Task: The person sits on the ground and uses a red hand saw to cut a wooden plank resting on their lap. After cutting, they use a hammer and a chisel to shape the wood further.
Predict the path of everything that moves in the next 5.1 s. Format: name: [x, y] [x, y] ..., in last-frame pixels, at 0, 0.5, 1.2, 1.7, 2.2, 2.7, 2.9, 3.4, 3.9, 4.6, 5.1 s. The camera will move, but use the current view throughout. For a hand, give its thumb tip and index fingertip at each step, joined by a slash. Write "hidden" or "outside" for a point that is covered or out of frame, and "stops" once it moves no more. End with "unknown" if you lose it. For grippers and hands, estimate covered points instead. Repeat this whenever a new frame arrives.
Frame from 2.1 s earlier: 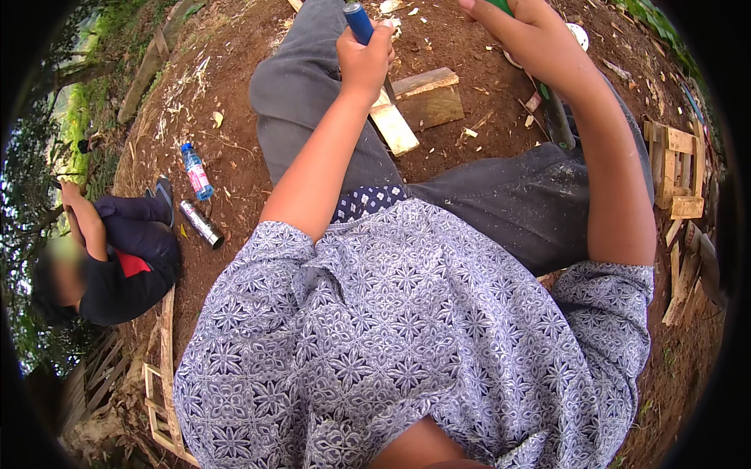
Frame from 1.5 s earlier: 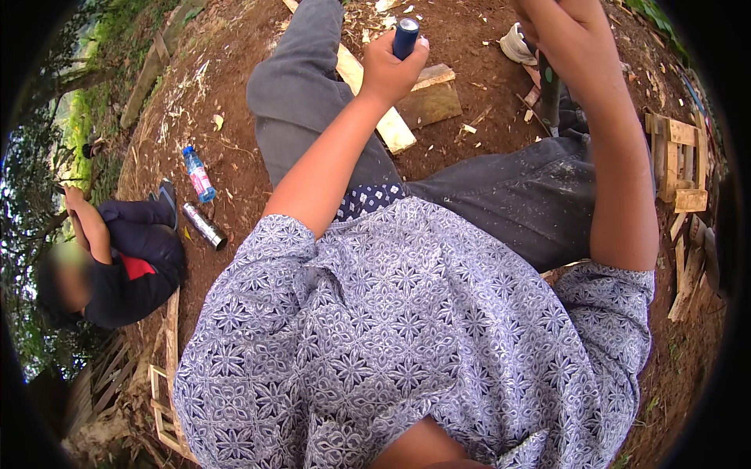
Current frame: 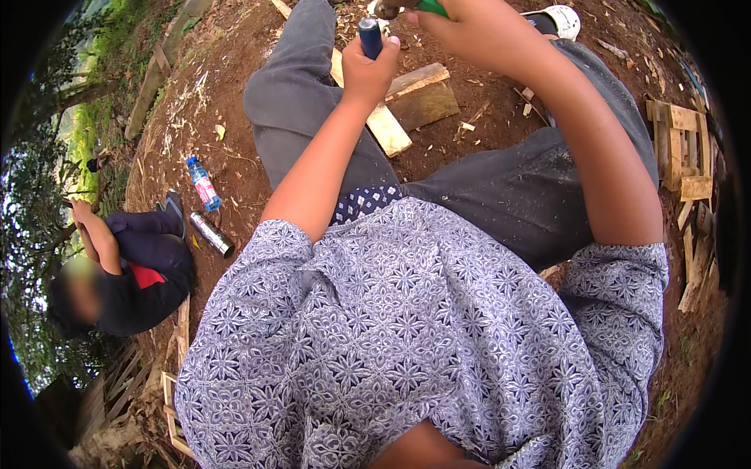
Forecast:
blue-handled chisel: [373, 54] [341, 48] [383, 64] [364, 54] [362, 56] [398, 67] [390, 67] [377, 57] [354, 45] [358, 59] [367, 63]
claw hammer with green and black handle: [458, 21] [506, 37] [527, 52] [498, 37] [508, 53] [512, 47] [504, 45] [470, 28] [470, 22] [458, 44] [456, 47]
left hand: [396, 36]/[387, 47] [357, 19]/[347, 32] [410, 55]/[399, 66] [383, 35]/[374, 46] [375, 35]/[370, 44] [420, 59]/[406, 71] [417, 58]/[405, 68] [402, 47]/[392, 57] [366, 22]/[357, 29] [376, 43]/[367, 55] [390, 52]/[381, 61]
right hand: [424, 13]/[436, 10] [434, 2]/[452, 16] outside [423, 8]/[441, 12] [426, 7]/[445, 20] [428, 30]/[429, 19] [443, 35]/[430, 16] [413, 15]/[422, 15] outside/[427, 9] [402, 31]/[423, 36] [404, 40]/[402, 24]

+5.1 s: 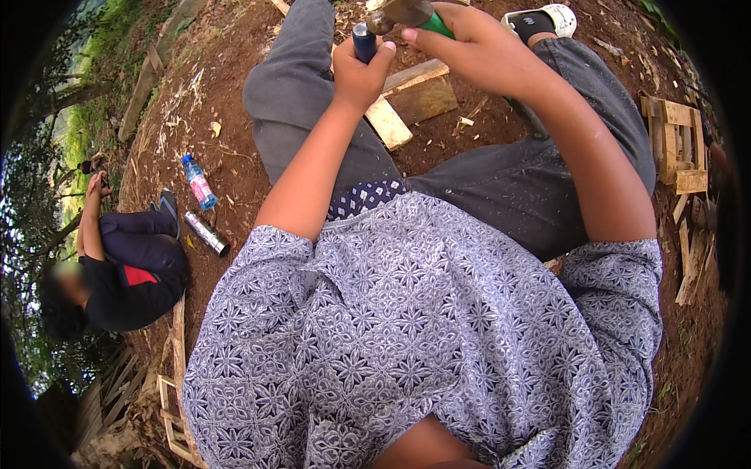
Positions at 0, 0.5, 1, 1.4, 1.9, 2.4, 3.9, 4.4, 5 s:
claw hammer with green and black handle: [460, 41] [460, 40] [478, 5] [484, 5] [485, 12] [483, 7] [512, 49] [480, 28] [442, 8]
right hand: [410, 33]/[406, 18] [410, 29]/[401, 11] outside outside outside outside outside/[443, 6] outside/[437, 10] outside

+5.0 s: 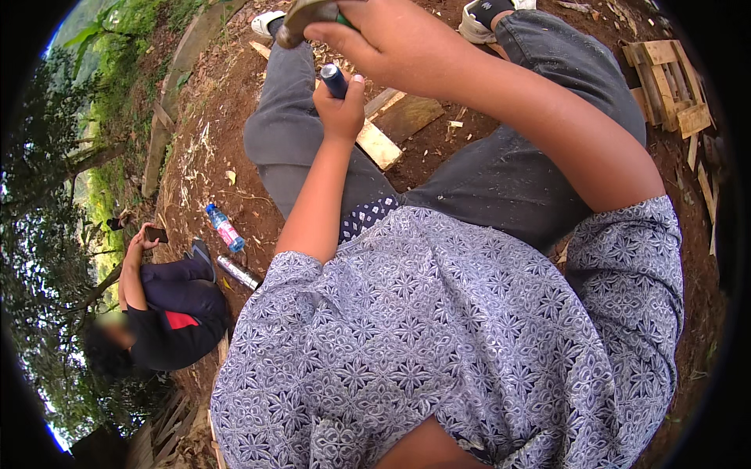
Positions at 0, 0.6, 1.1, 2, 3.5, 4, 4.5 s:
blue-handled chisel: [340, 94] [339, 97] [329, 99] [327, 103] [335, 110] [338, 104] [329, 103]
claw hammer with green and black handle: [370, 33] [364, 51] [363, 55] [389, 49] [379, 56] [336, 45] hidden
left hand: [357, 80]/[351, 91] [354, 79]/[349, 87] [340, 77]/[333, 86] [338, 76]/[334, 94] [352, 89]/[348, 101] [352, 84]/[346, 94] [348, 82]/[341, 91]
right hand: [312, 28]/[333, 26] [310, 41]/[336, 33] [321, 53]/[356, 50] [344, 52]/[371, 51] [336, 58]/[366, 65] [312, 59]/[356, 65] [296, 42]/[345, 46]

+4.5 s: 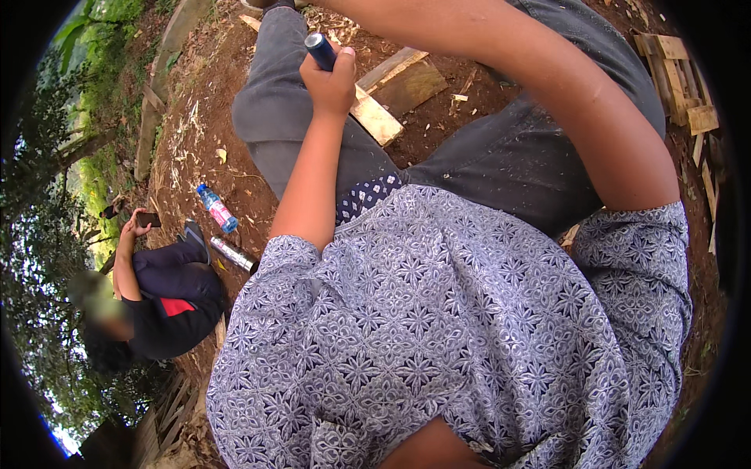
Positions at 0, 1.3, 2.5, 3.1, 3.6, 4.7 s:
blue-handled chisel: [331, 68] [343, 68] [355, 69] [352, 68] [349, 66] [344, 64]
claw hammer with green and black handle: hidden [463, 35] outside outside outside [448, 30]
left hand: [352, 46]/[344, 56] [373, 59]/[360, 69] [381, 66]/[368, 70] [382, 63]/[366, 69] [378, 58]/[364, 65] [369, 49]/[355, 65]
right hand: outside/[357, 2] [411, 13]/[433, 33] outside/[418, 2] outside outside [389, 6]/[414, 24]

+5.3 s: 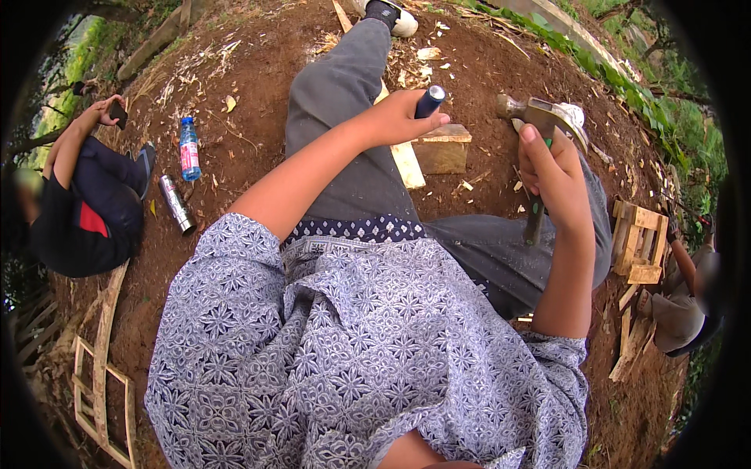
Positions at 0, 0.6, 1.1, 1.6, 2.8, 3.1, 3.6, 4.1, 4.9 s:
blue-handled chisel: [420, 115] [427, 125] [427, 125] [427, 128] [413, 105] [410, 117] [410, 124] [413, 129] [419, 117]
claw hammer with green and black handle: [541, 162] [541, 163] [538, 162] [528, 146] [534, 155] [537, 161] [531, 171] [530, 173] [493, 130]
left hand: [448, 121]/[427, 121] [456, 135]/[437, 133] [455, 134]/[437, 130] [452, 138]/[437, 135] [442, 107]/[419, 113] [441, 125]/[419, 127] [438, 137]/[420, 136] [441, 140]/[426, 138] [445, 130]/[424, 126]
right hand: [523, 125]/[518, 139] [526, 126]/[530, 148] [522, 127]/[529, 155] [493, 128]/[497, 126] [514, 118]/[512, 134] [514, 119]/[520, 138] [509, 134]/[500, 135] [506, 134]/[499, 131] [469, 105]/[483, 105]

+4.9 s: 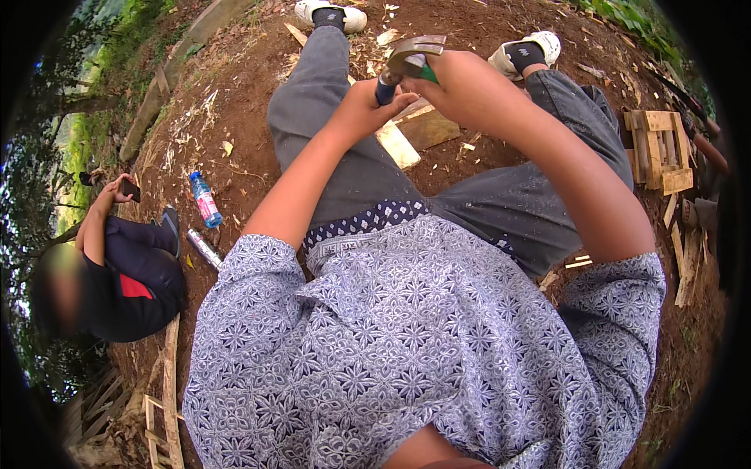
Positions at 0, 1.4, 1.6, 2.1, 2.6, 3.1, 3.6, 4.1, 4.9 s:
blue-handled chisel: [384, 101] [378, 101] [372, 98] [373, 104] [388, 113] [380, 102] [384, 102] [378, 100] [364, 90]
claw hammer with green and black handle: [446, 82] [454, 45] [458, 48] [490, 93] [466, 105] [446, 85] [437, 69] [438, 53] [486, 80]
left hand: [413, 103]/[393, 107] [407, 95]/[390, 102] [394, 83]/[381, 97] [402, 95]/[386, 107] [419, 113]/[399, 114] [412, 102]/[393, 105] [412, 98]/[393, 103] [410, 97]/[393, 104] [388, 73]/[376, 91]
right hand: [408, 69]/[427, 62] [395, 53]/[412, 47] [399, 40]/[418, 38] [440, 68]/[446, 72] [433, 85]/[437, 67] [407, 72]/[415, 64] [390, 59]/[406, 46] [402, 48]/[405, 39] [442, 58]/[453, 68]

